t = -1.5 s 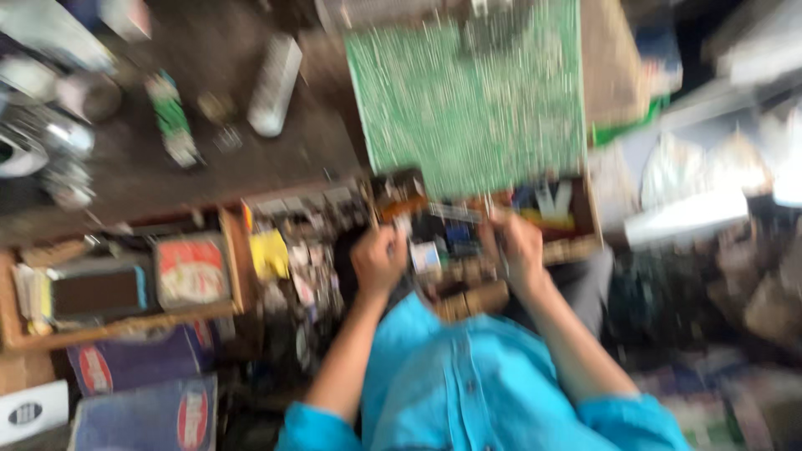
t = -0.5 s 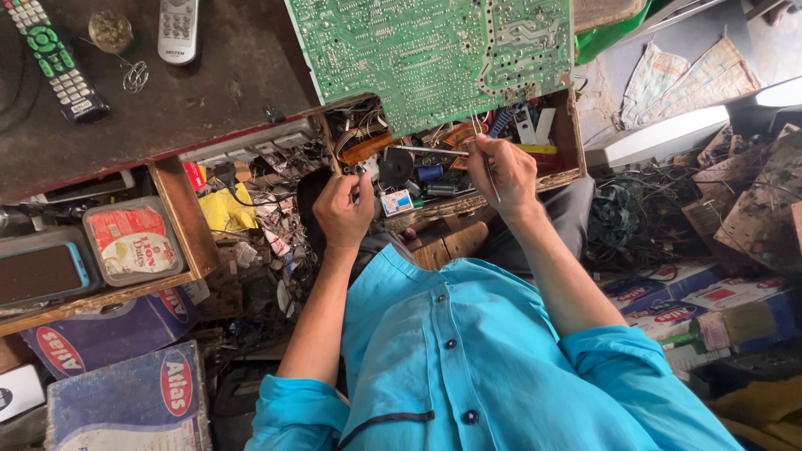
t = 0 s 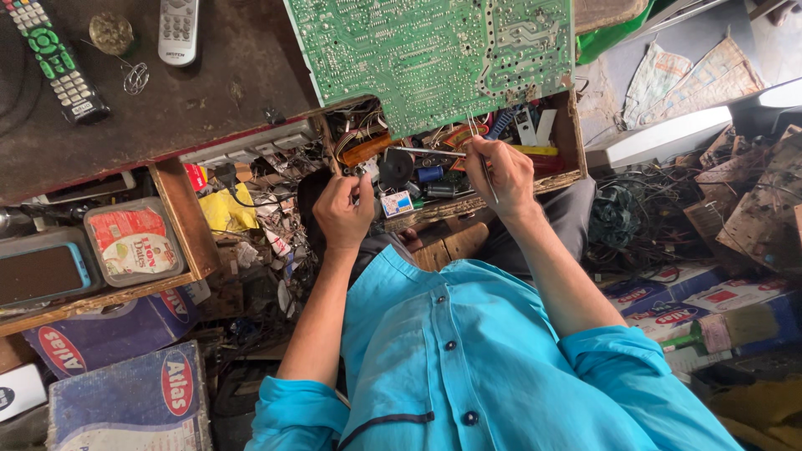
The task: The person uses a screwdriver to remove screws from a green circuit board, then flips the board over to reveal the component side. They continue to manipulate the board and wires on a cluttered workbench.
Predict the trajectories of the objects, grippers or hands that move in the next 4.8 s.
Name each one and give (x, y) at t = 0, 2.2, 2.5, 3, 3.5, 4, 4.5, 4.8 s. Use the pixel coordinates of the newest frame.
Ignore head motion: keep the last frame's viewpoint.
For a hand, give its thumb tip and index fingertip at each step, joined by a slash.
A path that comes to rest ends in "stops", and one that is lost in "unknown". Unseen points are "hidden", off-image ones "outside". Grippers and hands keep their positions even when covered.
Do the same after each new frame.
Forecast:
right hand: (469, 146)/(477, 144) (480, 150)/(483, 153) (468, 147)/(474, 145) (459, 150)/(465, 143) (473, 139)/(448, 142) (458, 155)/(464, 138) stops

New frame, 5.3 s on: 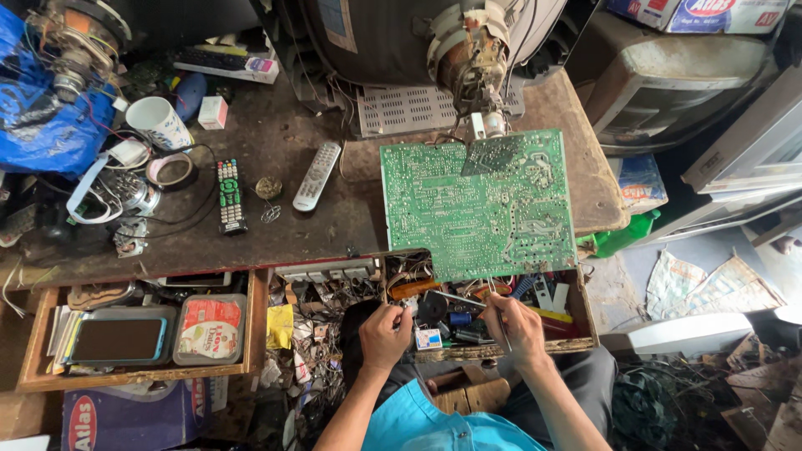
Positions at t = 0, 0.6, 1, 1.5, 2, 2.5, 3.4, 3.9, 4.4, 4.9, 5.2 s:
metal tweezers: (500, 319) (496, 318) (490, 316) (487, 315) (487, 317) (490, 317) (488, 317) (486, 324) (485, 318) (488, 334) (492, 331)
right hand: (487, 308)/(493, 298) (484, 308)/(490, 302) (479, 307)/(484, 301) (478, 308)/(483, 301) (476, 312)/(479, 302) (495, 299)/(488, 322) (476, 308)/(481, 300) (475, 312)/(480, 302) (473, 308)/(479, 299) (478, 331)/(476, 314) (481, 328)/(487, 322)

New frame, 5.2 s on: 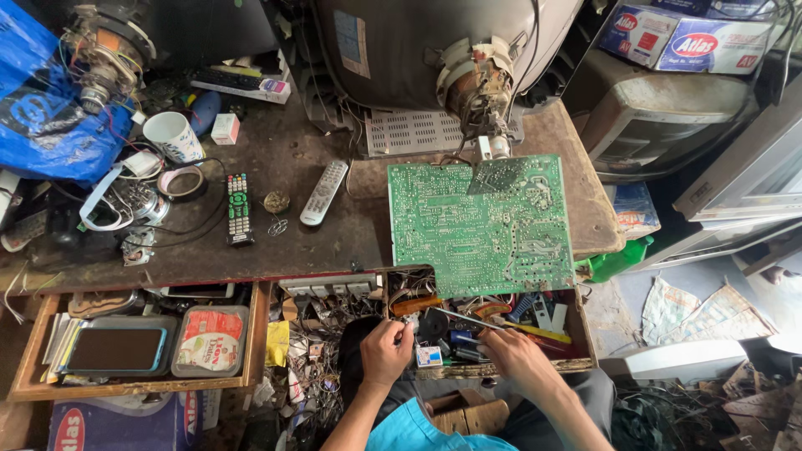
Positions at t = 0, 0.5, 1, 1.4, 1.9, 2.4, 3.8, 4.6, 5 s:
metal tweezers: (491, 351) (479, 349) (479, 349) (472, 351) (548, 360) (520, 335) (516, 340) stops
left hand: (411, 323)/(403, 333) (419, 377)/(407, 367) (421, 381)/(408, 369) (419, 331)/(414, 334) stops
right hand: (480, 348)/(486, 341) (513, 376)/(513, 368) (511, 343)/(506, 333) (487, 355)/(486, 351) (529, 334)/(541, 339) (512, 319)/(522, 323) (504, 320)/(515, 320) (508, 321)/(519, 322) (510, 335)/(517, 327)

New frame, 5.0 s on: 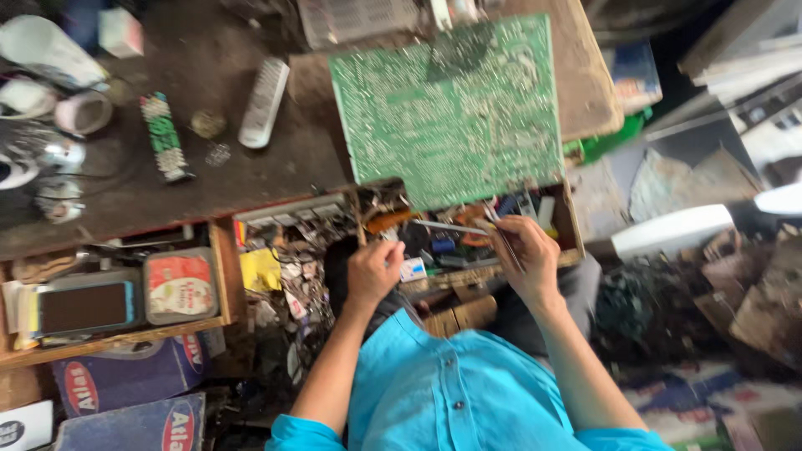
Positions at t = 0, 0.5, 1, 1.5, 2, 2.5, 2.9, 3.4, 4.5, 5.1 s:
large green circuit board: (451, 115) (451, 115) (451, 115) (451, 115) (451, 115) (451, 115) (451, 115) (451, 115) (527, 174) (557, 115)
wooden tool drawer: (466, 238) (466, 238) (468, 231) (490, 205) stops
left hand: (401, 245)/(395, 250) (399, 291)/(386, 299) (388, 288)/(373, 304) (358, 224)/(354, 225) (338, 184)/(337, 180) (338, 185)/(336, 181) (344, 194)/(343, 189) (348, 198)/(347, 191) (426, 269)/(424, 265) (414, 209)/(417, 209)
right hand: (495, 236)/(502, 227) (522, 264)/(516, 262) (532, 272)/(534, 251) (637, 192)/(634, 194) unknown

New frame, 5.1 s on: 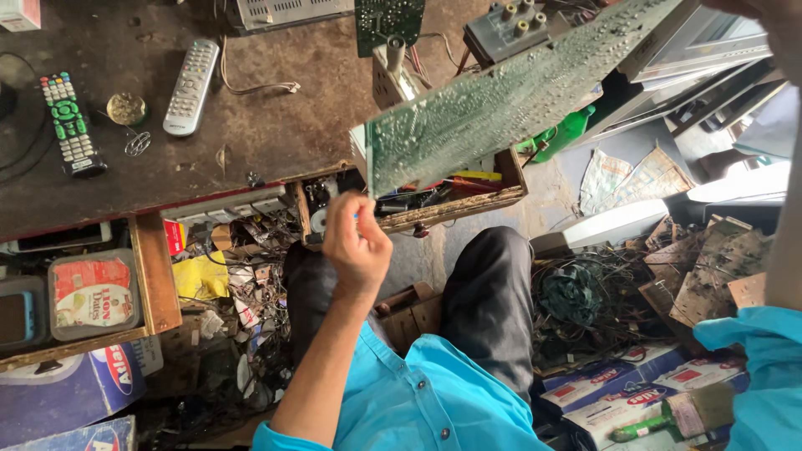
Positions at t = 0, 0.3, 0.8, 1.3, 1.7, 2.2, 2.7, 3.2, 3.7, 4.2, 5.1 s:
large green circuit board: (501, 100) (477, 87) (464, 85) (479, 179) (451, 199) (417, 160) (404, 159) (400, 151) (390, 148) (387, 134) (402, 123)
black power cord: hidden (516, 101) (516, 101) (516, 101) (516, 101) (516, 101) (516, 101) (516, 101) (516, 101) (560, 107) (538, 87)
left hand: (362, 202)/(365, 201) (335, 186)/(338, 183) (309, 167)/(313, 164) (304, 192)/(304, 189) (307, 202)/(302, 195) (253, 152)/(253, 142) (247, 120)/(255, 123) (251, 98)/(257, 104) (248, 80)/(251, 86) (258, 87)/(256, 89) (196, 231)/(191, 226)
right hand: (702, 3)/(695, 9) (681, 6)/(681, 9) (644, 16)/(648, 24) (636, 151)/(637, 146) (612, 185)/(627, 185) (548, 192)/(574, 179) (529, 197)/(551, 179) (518, 178)/(538, 166) (526, 172)/(536, 157) (561, 97)/(564, 97) (511, 142)/(513, 133)

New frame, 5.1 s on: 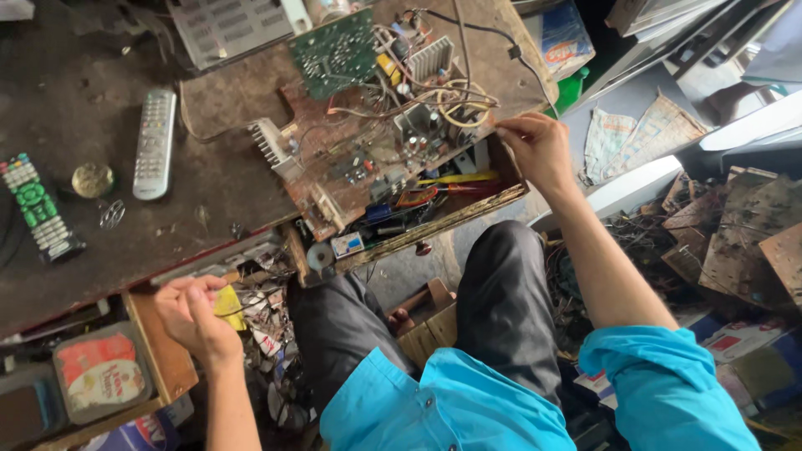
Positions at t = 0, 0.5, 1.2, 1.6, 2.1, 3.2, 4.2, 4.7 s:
large green circuit board: (382, 138) (360, 125) stops
wooden tool drawer: (411, 207) (411, 207) (411, 207) (411, 207) (411, 207) (411, 207) (411, 207) (390, 222)
black power cord: (524, 63) (524, 63) (524, 63) (524, 63) (524, 63) outside (495, 233) (555, 126)
left hand: (194, 285)/(189, 279) (267, 285)/(262, 278) (501, 226)/(473, 237) (452, 238)/(434, 255) (441, 303)/(417, 320) (716, 33)/(715, 0) (461, 249)/(465, 236) (363, 289)/(345, 259)
right hand: (503, 130)/(503, 121) (479, 121)/(480, 116) (647, 232)/(645, 227) (632, 22)/(651, 7) (537, 25)/(536, 23) unknown

